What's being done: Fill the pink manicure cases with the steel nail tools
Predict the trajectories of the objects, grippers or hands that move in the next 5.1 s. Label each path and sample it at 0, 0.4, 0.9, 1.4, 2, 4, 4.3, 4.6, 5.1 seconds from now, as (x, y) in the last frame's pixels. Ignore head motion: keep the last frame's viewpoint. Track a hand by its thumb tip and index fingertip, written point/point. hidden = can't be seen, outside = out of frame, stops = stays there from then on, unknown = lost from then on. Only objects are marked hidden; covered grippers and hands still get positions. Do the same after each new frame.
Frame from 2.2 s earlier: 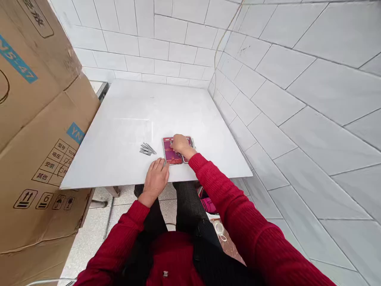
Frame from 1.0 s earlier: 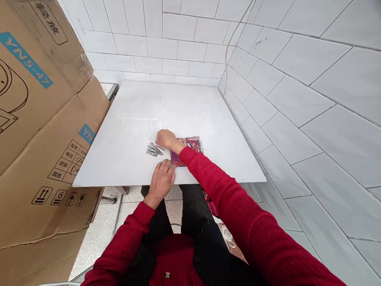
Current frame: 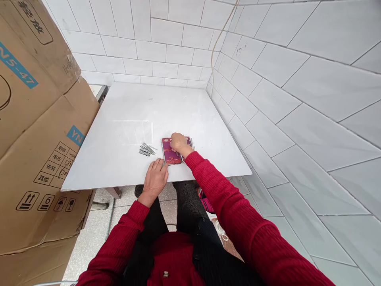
thin steel nail tool: hidden hidden hidden (168, 145) (163, 142) (152, 147) stops

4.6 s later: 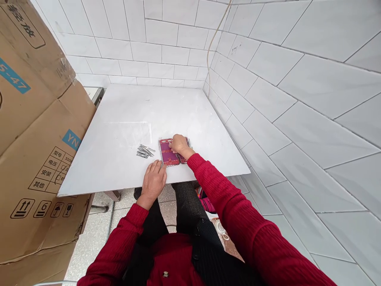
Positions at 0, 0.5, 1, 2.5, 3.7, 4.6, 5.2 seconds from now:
thin steel nail tool: hidden hidden (171, 144) (143, 145) hidden hidden hidden
right hand: (172, 146)/(171, 150) (170, 144)/(169, 148) (171, 147)/(170, 149) (146, 146)/(144, 146) (186, 139)/(185, 137) (196, 136)/(195, 136) (193, 137)/(194, 140)

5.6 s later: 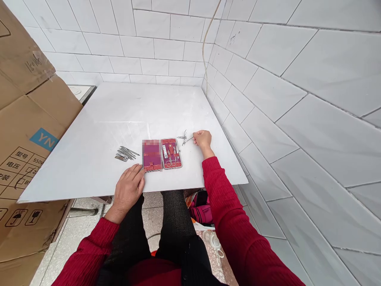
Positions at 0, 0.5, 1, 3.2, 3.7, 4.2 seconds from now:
steel nail clipper: (164, 151) (164, 151) (165, 152) (191, 148) stops
small steel scissors: (171, 160) (171, 160) hidden hidden (181, 165) (188, 151)
right hand: (194, 136)/(193, 138) (178, 139)/(179, 142) (166, 158)/(170, 161) unknown

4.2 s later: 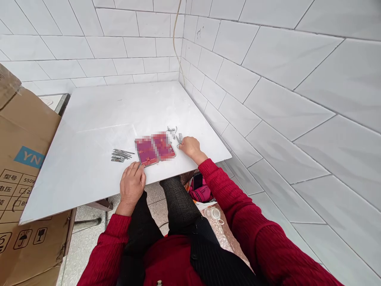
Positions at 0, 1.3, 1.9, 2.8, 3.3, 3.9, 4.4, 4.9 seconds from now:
slim steel manicure tool: hidden (163, 137) (170, 129) hidden hidden (171, 135) hidden hidden
small steel manicure tool: hidden hidden hidden (164, 140) (163, 140) (169, 128) hidden hidden
right hand: (181, 147)/(183, 148) (163, 135)/(161, 137) (169, 127)/(168, 130) (165, 146)/(164, 144) (163, 143)/(164, 144) (170, 129)/(170, 131) (167, 139)/(166, 141) (159, 144)/(161, 142)

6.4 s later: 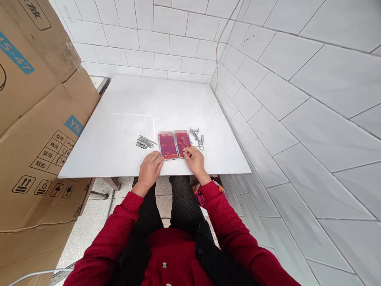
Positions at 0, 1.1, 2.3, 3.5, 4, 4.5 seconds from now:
right hand: (185, 153)/(181, 152) (165, 148)/(161, 149) (160, 149)/(154, 149) (151, 146)/(152, 147) (153, 145)/(152, 147) (150, 142)/(150, 146)

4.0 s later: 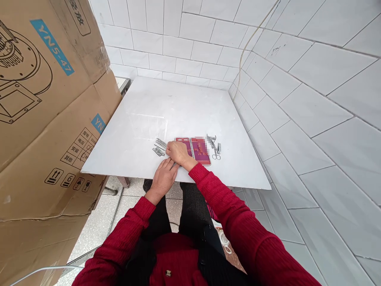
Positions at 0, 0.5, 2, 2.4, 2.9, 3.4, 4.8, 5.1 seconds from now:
flat steel nail tool: hidden hidden (159, 141) (158, 140) (177, 138) stops
right hand: (170, 149)/(169, 150) (167, 145)/(166, 149) (165, 143)/(165, 145) (164, 143)/(163, 144) (178, 140)/(176, 134) (179, 141)/(177, 133) (183, 140)/(176, 140) (182, 141)/(176, 141)

